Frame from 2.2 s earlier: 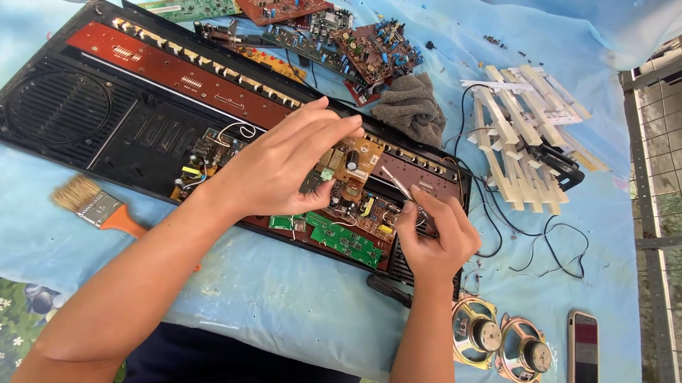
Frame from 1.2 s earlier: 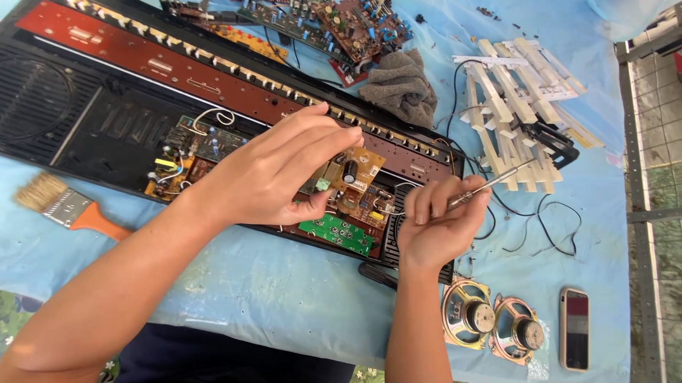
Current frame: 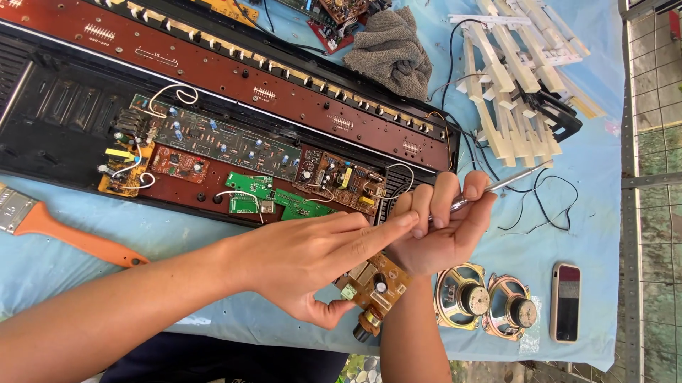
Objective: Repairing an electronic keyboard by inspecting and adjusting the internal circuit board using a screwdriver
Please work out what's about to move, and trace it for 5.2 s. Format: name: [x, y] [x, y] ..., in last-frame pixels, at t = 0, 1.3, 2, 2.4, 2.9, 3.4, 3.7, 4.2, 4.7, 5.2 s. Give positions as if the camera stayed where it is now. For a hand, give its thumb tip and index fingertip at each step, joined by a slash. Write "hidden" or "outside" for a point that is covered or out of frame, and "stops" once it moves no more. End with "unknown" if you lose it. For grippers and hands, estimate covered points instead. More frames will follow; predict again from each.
small tan circuit board with green terminal: [370, 282] [356, 157] [361, 149] [361, 143] [354, 165] [358, 147] [360, 144] [298, 69] [297, 99] [259, 106]
screwdriver with dark handle: [485, 191] [429, 177] [425, 177] [425, 175] [433, 176] [419, 169] [426, 169] [408, 170] [391, 173] [358, 176]
left hand: [350, 300]/[401, 223] [354, 193]/[331, 112] [351, 190]/[332, 114] [348, 196]/[330, 118] [347, 202]/[337, 145] [334, 158]/[337, 141] [331, 154]/[339, 141] [261, 88]/[299, 82] [252, 110]/[265, 45] [219, 67]/[248, 51]
right hand: [490, 198]/[465, 201] [391, 194]/[384, 168] [402, 197]/[396, 151] [401, 184]/[398, 145] [417, 180]/[412, 143] [393, 176]/[387, 162] [412, 173]/[391, 164] [409, 177]/[394, 160] [385, 180]/[401, 174] [351, 184]/[366, 178]

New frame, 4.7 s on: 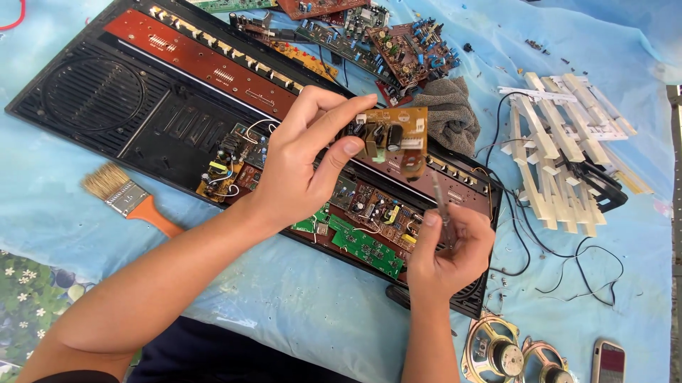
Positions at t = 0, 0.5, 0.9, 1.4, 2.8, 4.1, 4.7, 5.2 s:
small tan circuit board with green terminal: [386, 138] [354, 140] [337, 144] [346, 170] [361, 200] [339, 163] stops
screwdriver with dark handle: [442, 211] [413, 208] [380, 206] [431, 205] [402, 211] [363, 205] stops
left hand: [353, 142]/[368, 98] [337, 109]/[353, 100] [331, 96]/[340, 93] [355, 120]/[347, 143] [376, 156]/[356, 175] [331, 115]/[340, 137] stops
right hand: [436, 215]/[451, 212] [405, 215]/[420, 211] [386, 211]/[384, 202] [418, 218]/[420, 189] [373, 216]/[390, 194] [370, 209]/[368, 202] [370, 208]/[370, 205] [367, 214]/[366, 205]

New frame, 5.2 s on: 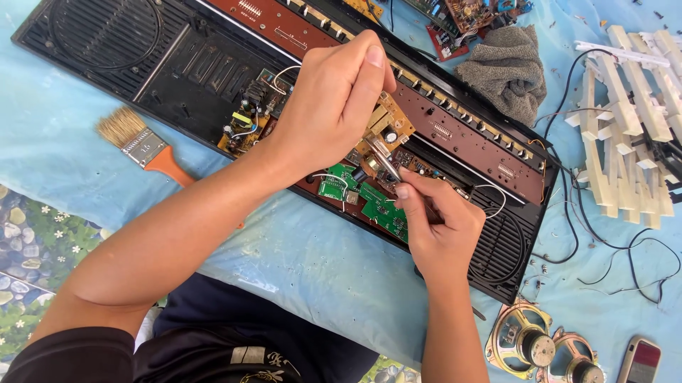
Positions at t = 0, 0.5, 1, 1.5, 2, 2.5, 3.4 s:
screwdriver with dark handle: [401, 181] [403, 177] [406, 184] [405, 182] [398, 184] [395, 186] [389, 189]
right hand: [405, 187]/[404, 176] [402, 181]/[407, 179] [401, 184]/[404, 176] [401, 181]/[408, 180] [398, 187]/[398, 178] [394, 192]/[397, 183] [392, 193]/[392, 187]

